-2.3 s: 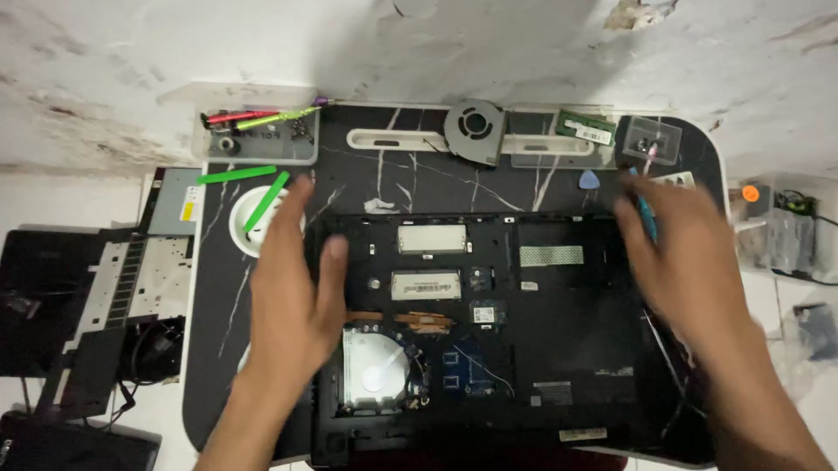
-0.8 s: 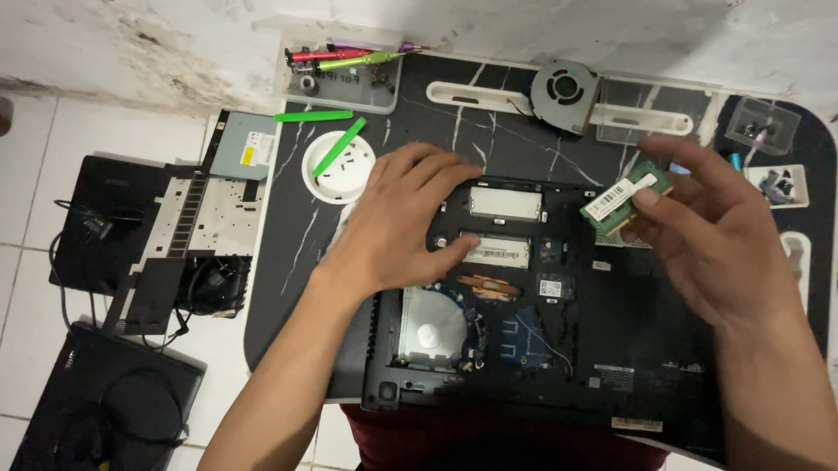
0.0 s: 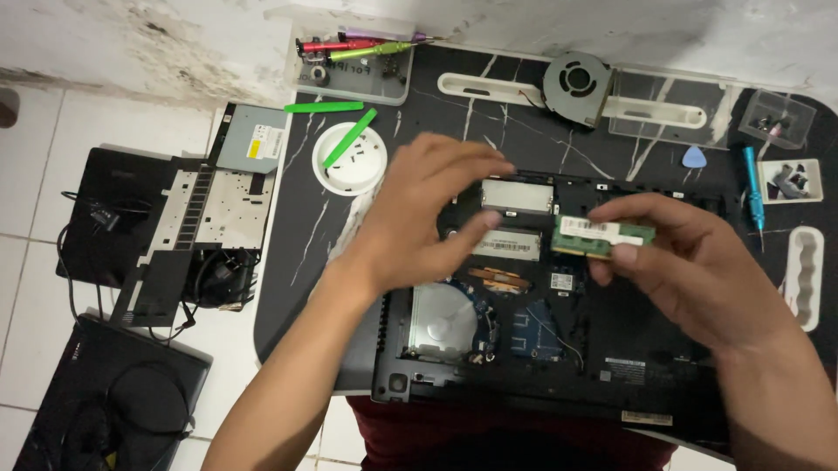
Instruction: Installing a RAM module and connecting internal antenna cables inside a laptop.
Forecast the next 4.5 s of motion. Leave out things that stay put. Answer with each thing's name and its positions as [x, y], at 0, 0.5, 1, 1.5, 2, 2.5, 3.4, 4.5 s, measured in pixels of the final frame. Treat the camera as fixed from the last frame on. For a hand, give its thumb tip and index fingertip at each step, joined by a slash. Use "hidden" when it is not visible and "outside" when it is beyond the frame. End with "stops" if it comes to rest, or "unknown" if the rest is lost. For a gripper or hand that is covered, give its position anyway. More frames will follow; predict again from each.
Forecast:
green RAM module: [602, 239] [550, 227] [557, 239] [554, 245] [507, 241] [523, 253] [508, 240] [509, 237]
left hand: [502, 219]/[513, 171] [538, 239]/[510, 271] [519, 227]/[523, 194] [520, 267]/[531, 228] [530, 261]/[532, 205] [495, 267]/[477, 196] [486, 256]/[475, 240] [487, 239]/[466, 248]
right hand: [617, 251]/[595, 220] [568, 215]/[575, 181] [558, 249]/[542, 212] [573, 275]/[578, 196] [539, 252]/[539, 230] [557, 271]/[555, 250] [537, 260]/[535, 234] [535, 264]/[530, 248]

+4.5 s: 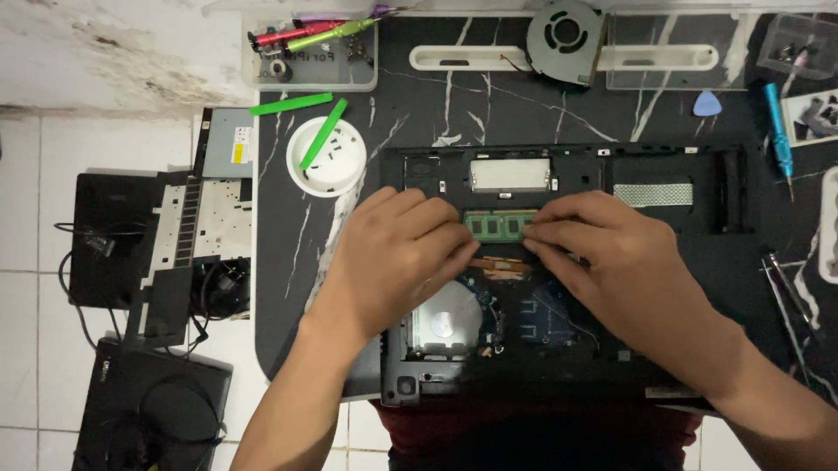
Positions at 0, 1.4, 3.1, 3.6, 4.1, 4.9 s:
thin antenna cables: [576, 326] [576, 326] [576, 326] [576, 326] [576, 326] [548, 309]
left hand: [476, 231]/[454, 243] [467, 244]/[452, 219] [401, 236]/[438, 230] [404, 232]/[438, 229] [361, 197]/[391, 196] [376, 206]/[402, 205]
right hand: [532, 251]/[526, 233] [538, 271]/[524, 241] unknown

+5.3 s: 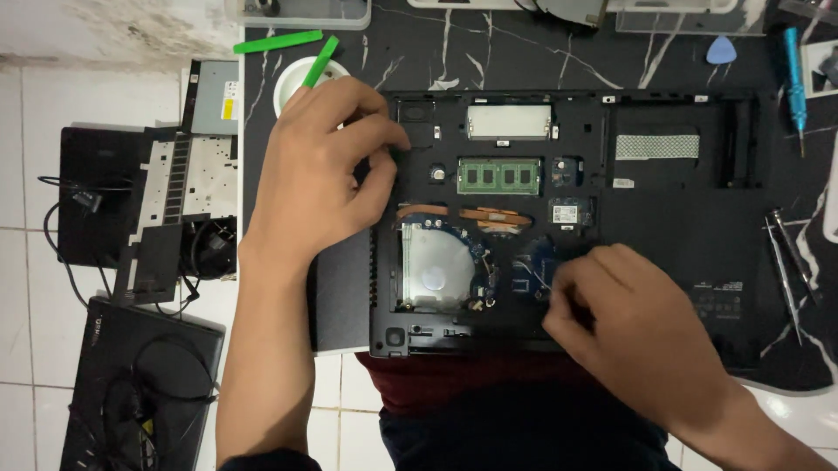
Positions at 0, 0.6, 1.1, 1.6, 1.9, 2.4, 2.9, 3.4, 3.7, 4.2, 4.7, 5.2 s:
thin antenna cables: [543, 281] [619, 273] [636, 267] [628, 250] [625, 243] [604, 233] [664, 251] [646, 240] [654, 245] [610, 235] [570, 283] [574, 261]
left hand: [373, 149]/[401, 146] [473, 203]/[499, 217] [535, 250]/[537, 238] [585, 282]/[615, 291] [576, 236]/[610, 250] [564, 209]/[558, 196] [545, 237]/[548, 218] [550, 242]/[561, 225] [541, 246]/[551, 207] [569, 245]/[627, 260] [559, 275]/[550, 268] [597, 278]/[620, 260]
right hand: [558, 296]/[565, 303] [628, 265]/[634, 258] [647, 262]/[706, 242] [623, 252]/[667, 205] [630, 234]/[647, 179] [608, 231]/[595, 205] [681, 251]/[675, 247] [660, 230]/[648, 216] [665, 231]/[658, 215] [628, 208]/[618, 203] [632, 292]/[635, 279] [577, 291]/[586, 263]

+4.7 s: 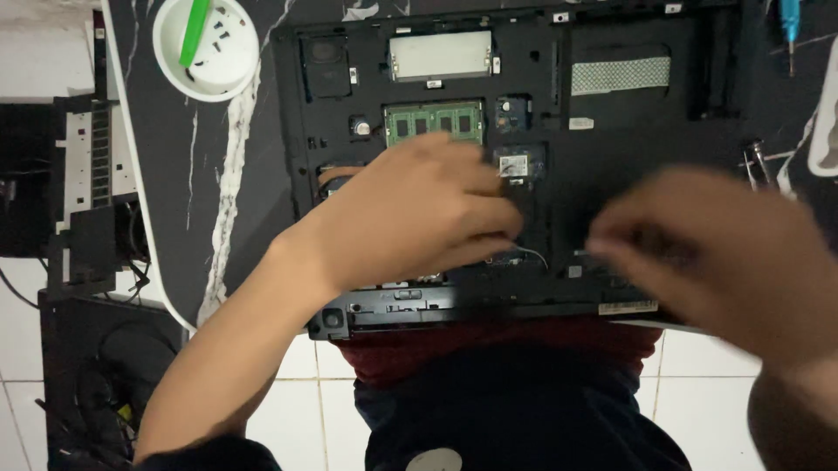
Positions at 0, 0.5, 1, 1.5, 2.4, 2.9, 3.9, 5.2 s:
thin antenna cables: [521, 249] [526, 222] [531, 195] stops
short black cable with connector: hidden hidden [429, 235] [408, 247] [392, 236] [398, 248] [418, 240] [431, 240]
left hand: [509, 240]/[500, 233] [538, 247]/[566, 222] [427, 251]/[416, 225] [398, 254]/[408, 236] [376, 256]/[403, 248] [409, 271]/[409, 267] [415, 253]/[415, 229] [429, 246]/[426, 243]
right hand: [593, 253]/[597, 238] [530, 257]/[539, 223] [523, 239]/[546, 196] [538, 225]/[562, 192] [540, 214]/[566, 193] stops

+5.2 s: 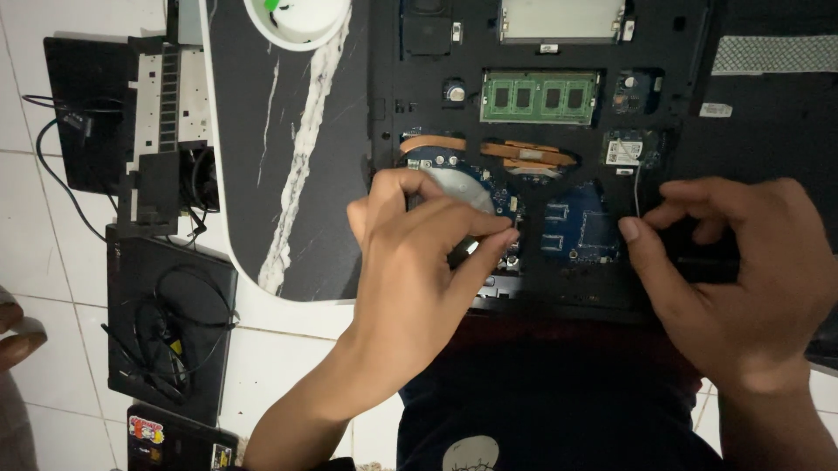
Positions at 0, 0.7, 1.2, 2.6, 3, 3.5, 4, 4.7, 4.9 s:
short black cable with connector: [512, 229] [514, 229] [512, 233] [524, 236] [523, 237] [508, 245] stops
left hand: [510, 236]/[506, 231] [510, 242]/[506, 234] [508, 236]/[511, 236] [518, 249]/[515, 237] [506, 232]/[514, 234] [499, 257]/[501, 229] [485, 245]/[498, 223] [472, 275]/[474, 239] [477, 271]/[473, 241]
right hand: [633, 211]/[675, 188] [626, 216]/[669, 188] [627, 219]/[669, 185] [630, 220]/[671, 188] [640, 216]/[674, 199] [525, 284]/[522, 253] [512, 282]/[514, 258] [521, 273]/[518, 235] [520, 284]/[518, 234]

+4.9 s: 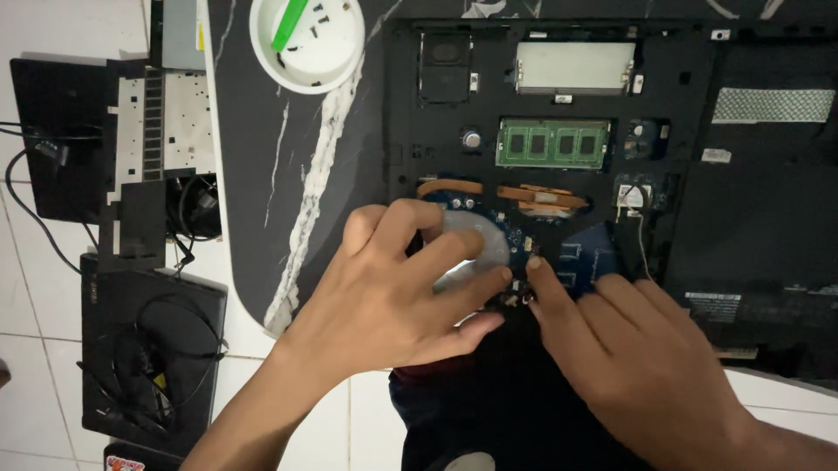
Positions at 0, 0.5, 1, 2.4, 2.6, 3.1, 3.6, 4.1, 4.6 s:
thin antenna cables: [642, 234] [642, 234] [642, 234] [642, 234] [642, 234] [642, 234] [642, 234] [719, 256] [740, 296]
short black cable with connector: [526, 275] [529, 268] [532, 273] [529, 272] [529, 272] [534, 269] [549, 268] hidden hidden
left hand: [505, 310]/[496, 277] [505, 301]/[495, 269] [509, 304]/[507, 293] [524, 338]/[508, 283] [529, 331]/[503, 277] [534, 314]/[522, 266] [523, 282]/[549, 258] [627, 264]/[622, 237] [692, 311]/[682, 299]
right hand: [537, 314]/[535, 265] [537, 331]/[529, 285] [551, 318]/[539, 281] [545, 307]/[533, 262] [546, 298]/[537, 260] [551, 329]/[542, 287] [623, 315]/[626, 278] [672, 273]/[686, 277] [735, 273]/[748, 264]

